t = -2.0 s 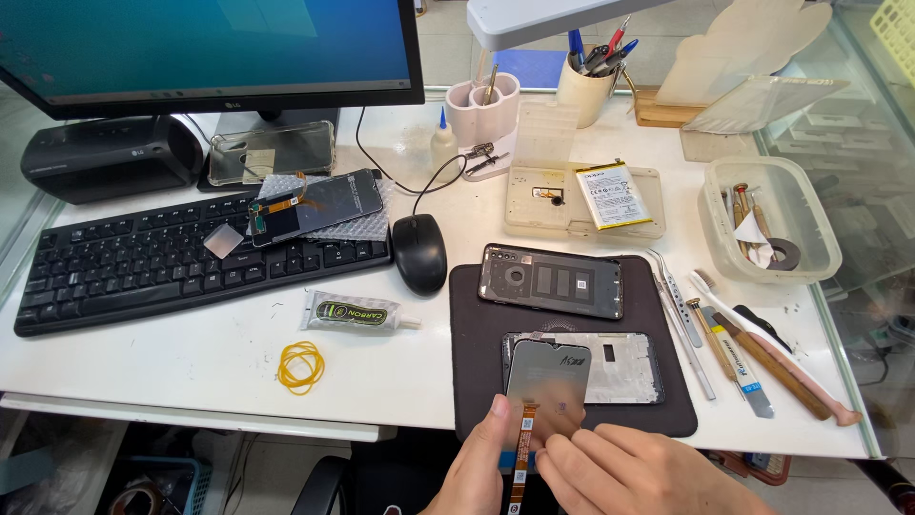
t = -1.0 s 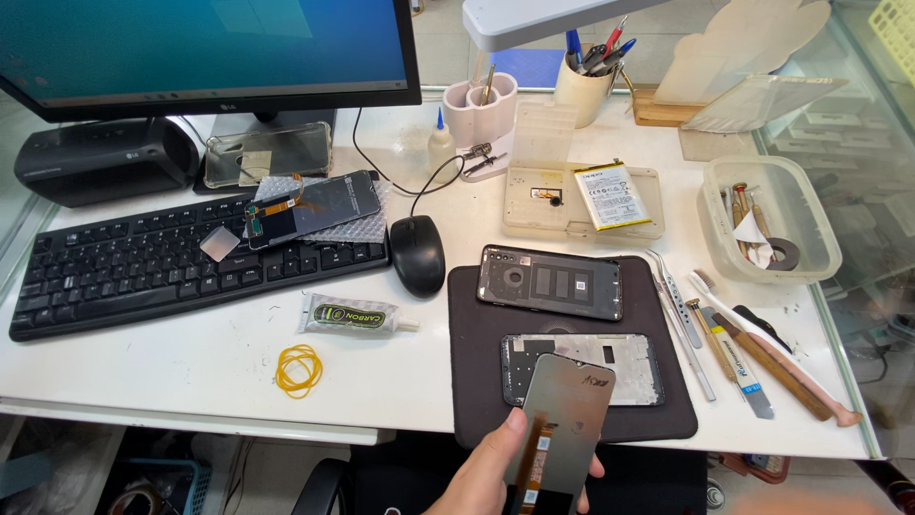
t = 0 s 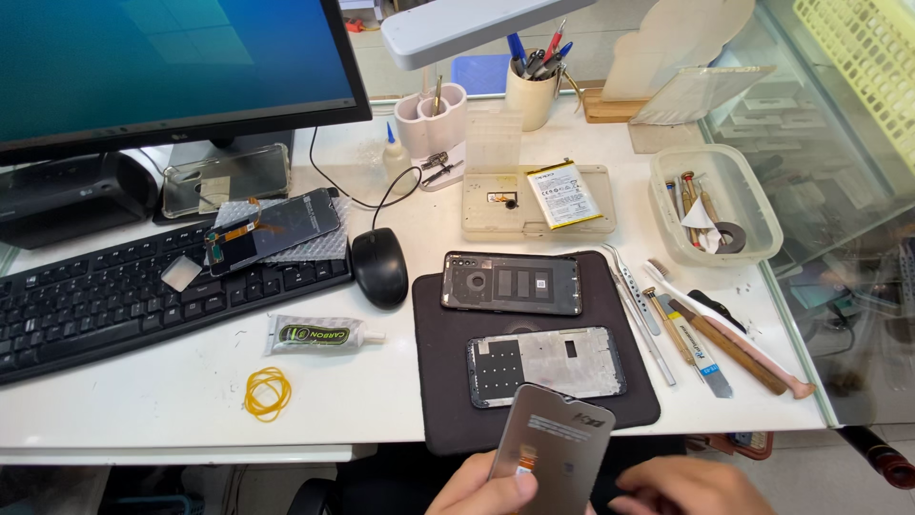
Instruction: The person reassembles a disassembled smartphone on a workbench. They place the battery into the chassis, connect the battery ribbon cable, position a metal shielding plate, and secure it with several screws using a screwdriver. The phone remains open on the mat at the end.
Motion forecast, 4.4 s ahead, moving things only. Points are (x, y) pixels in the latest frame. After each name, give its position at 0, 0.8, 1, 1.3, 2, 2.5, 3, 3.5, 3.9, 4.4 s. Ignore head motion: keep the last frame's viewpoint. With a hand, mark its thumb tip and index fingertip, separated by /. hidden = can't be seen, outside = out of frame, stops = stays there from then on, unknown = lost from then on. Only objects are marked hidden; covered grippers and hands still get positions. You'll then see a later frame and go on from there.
phone display panel with orange flex cable: (550, 458) (554, 465) (577, 477) (641, 488) (777, 432) (697, 351) (629, 356) (603, 385) (545, 395) (542, 407)
phone chassis with circuit board: (545, 366) (545, 366) (545, 366) (545, 366) (551, 365) (530, 370) (528, 391) (530, 404) (477, 398) (482, 410)
left hand: (515, 484)/(542, 450) (502, 457)/(542, 464) (510, 443)/(552, 459) (555, 451)/(583, 485) (511, 420)/(489, 313) (510, 416)/(465, 301) (497, 424)/(475, 329) (504, 435)/(484, 336) (511, 440)/(492, 340) (517, 457)/(497, 350)
right hand: (626, 507)/(627, 483) (634, 511)/(623, 466) outside/(590, 471) (645, 481)/(575, 469) (827, 435)/(737, 359) (698, 419)/(676, 314) (637, 420)/(608, 313) (620, 452)/(586, 337) (558, 465)/(522, 351) (556, 490)/(524, 365)

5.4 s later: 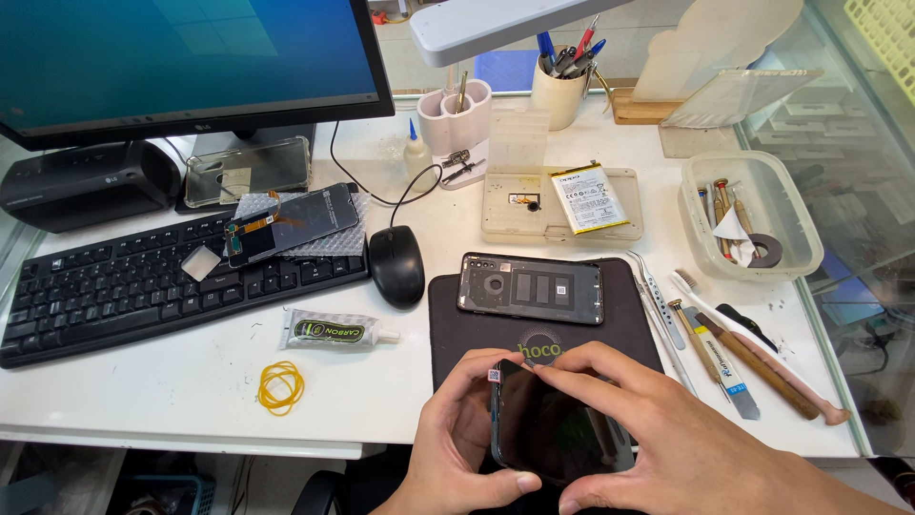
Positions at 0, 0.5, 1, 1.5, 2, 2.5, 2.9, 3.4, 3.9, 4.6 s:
phone display panel with orange flex cable: (560, 425) (559, 435) (499, 421) (483, 421) (481, 424) (477, 421) (476, 426) (487, 413) (503, 431) (522, 454)
phone chassis with circuit board: (497, 423) (496, 430) hidden hidden hidden hidden hidden (458, 440) (447, 442) (479, 475)
left hand: (530, 477)/(517, 358) (527, 481)/(520, 364) (403, 372)/(476, 324) (389, 369)/(479, 328) (391, 364)/(484, 329) (398, 359)/(485, 325) (399, 364)/(483, 322) (414, 394)/(460, 326) (496, 481)/(458, 356) (491, 461)/(469, 388)
right hand: (572, 513)/(540, 378) outside/(539, 380) (613, 480)/(575, 383) (569, 503)/(580, 464) (572, 504)/(576, 483) (540, 494)/(529, 462) (545, 504)/(528, 473) (536, 497)/(532, 492) outside/(524, 466) (517, 512)/(512, 485)

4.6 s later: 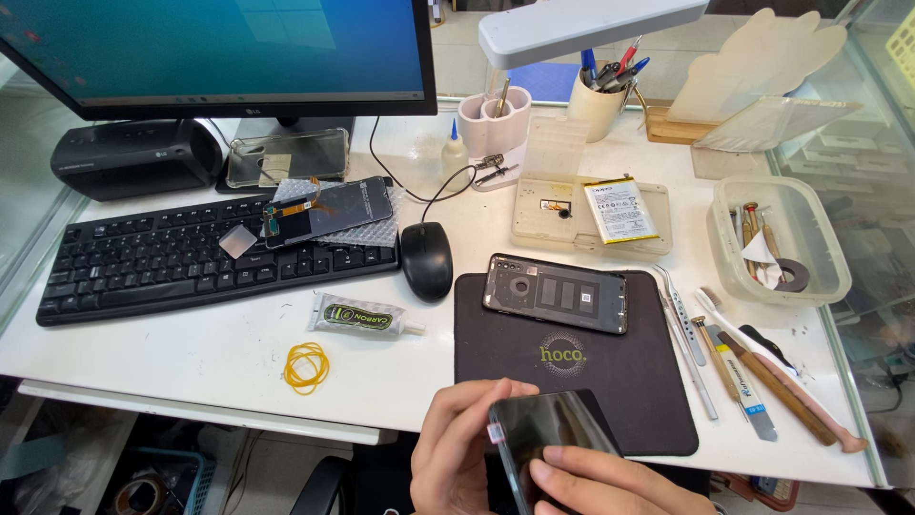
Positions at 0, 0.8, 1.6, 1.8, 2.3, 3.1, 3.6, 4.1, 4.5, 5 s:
phone display panel with orange flex cable: (555, 451) (581, 419) hidden hidden hidden hidden hidden hidden hidden hidden
phone chassis with circuit board: (512, 468) (548, 427) (596, 437) (594, 431) (605, 426) (593, 393) (582, 370) stops
left hand: (527, 454)/(505, 382) (529, 477)/(526, 487) (572, 455)/(591, 433) (562, 427)/(569, 389) (563, 477)/(569, 430) (542, 412)/(550, 334) (552, 419)/(562, 383) (549, 420)/(561, 389) stops
right hand: (546, 508)/(543, 481) (578, 500)/(565, 484) (647, 382)/(623, 354) (637, 369)/(613, 336) (607, 361)/(576, 321) (580, 360)/(551, 307) (602, 406)/(597, 377) (598, 405)/(590, 376) (592, 408)/(587, 379) (591, 408)/(590, 382)

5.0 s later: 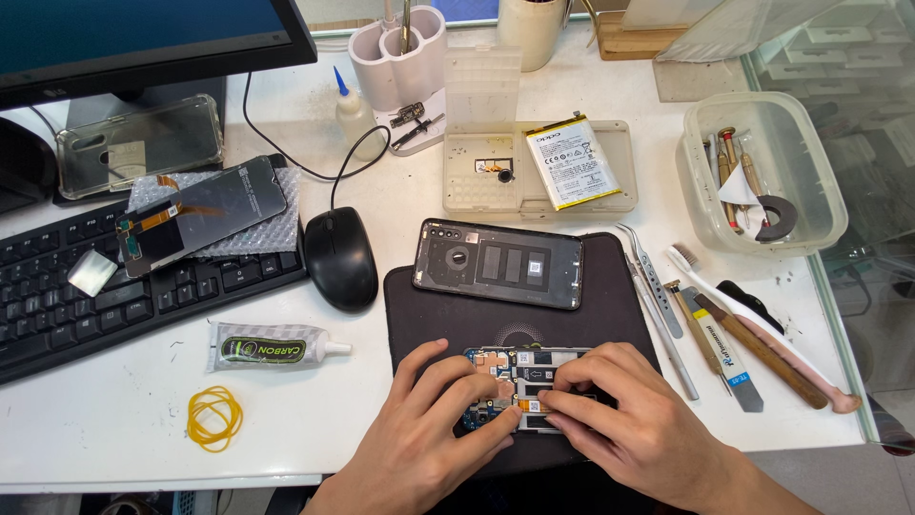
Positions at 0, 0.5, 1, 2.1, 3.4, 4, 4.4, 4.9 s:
left hand: (501, 445)/(510, 419) (491, 454)/(507, 425) (492, 458)/(509, 423) (507, 450)/(513, 416) (505, 444)/(510, 401) (551, 455)/(559, 408) (550, 447)/(530, 419) (541, 442)/(533, 410)
right hand: (551, 426)/(546, 399) (553, 425)/(547, 398) (553, 420)/(555, 399) (555, 427)/(556, 404) (554, 422)/(554, 399) (602, 431)/(586, 407) (600, 435)/(587, 409) (593, 436)/(583, 409)

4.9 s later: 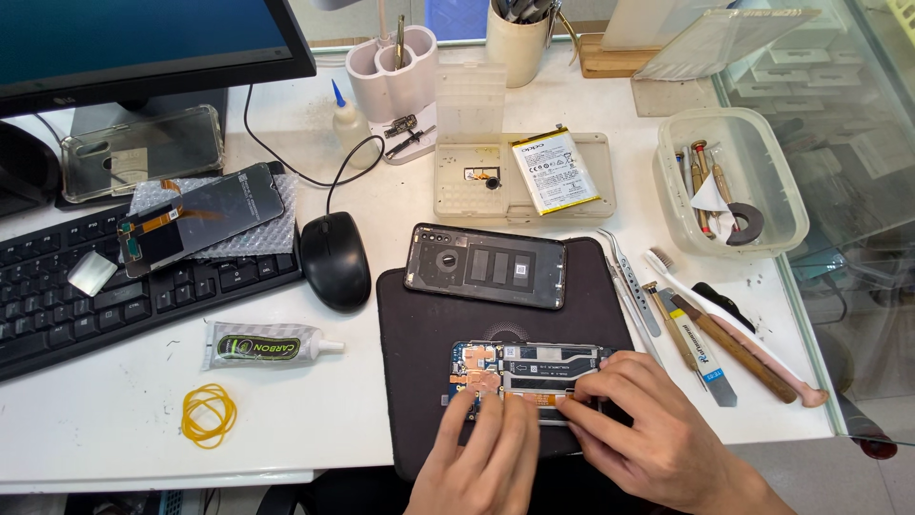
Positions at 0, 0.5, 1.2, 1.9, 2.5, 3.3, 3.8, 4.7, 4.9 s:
left hand: (526, 435)/(517, 404) (533, 433)/(531, 402) (544, 424)/(523, 403) (540, 421)/(528, 399) (550, 433)/(548, 390) (552, 455)/(509, 425) (504, 430)/(510, 380) (476, 445)/(467, 355) (473, 448)/(465, 357)
right hand: (574, 427)/(565, 401) (565, 433)/(559, 400) (568, 437)/(557, 398) (571, 439)/(556, 397) (576, 443)/(562, 401) (573, 446)/(565, 399) (576, 444)/(567, 377) (574, 436)/(542, 360) (578, 374)/(572, 301)

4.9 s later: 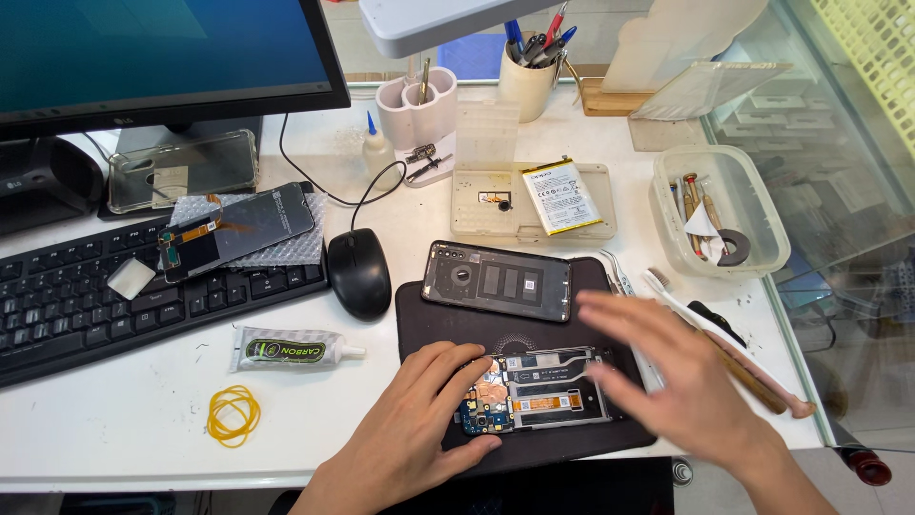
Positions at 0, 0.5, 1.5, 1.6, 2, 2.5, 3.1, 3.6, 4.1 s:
phone chassis with circuit board: (543, 389) (541, 391) (537, 393) (538, 394) (538, 394) (533, 390) stops
small round fingerprint sensor with flex cable: (499, 202) (499, 202) (499, 202) (499, 202) (496, 195) (549, 293) (500, 375) (500, 387) (499, 386)
left hand: (489, 446)/(483, 359) (484, 443)/(481, 357) (484, 448)/(478, 360) (485, 448)/(480, 360) (485, 448)/(477, 360) (482, 444)/(475, 353) (490, 446)/(487, 405) (484, 441)/(498, 411) (493, 442)/(503, 400)
right hand: (587, 377)/(583, 308) (526, 228)/(581, 186) (536, 213)/(547, 190) (509, 218)/(517, 203) (505, 203)/(511, 195) (556, 286)/(547, 277) (513, 382)/(506, 369) (510, 386)/(499, 373) (509, 390)/(498, 373)

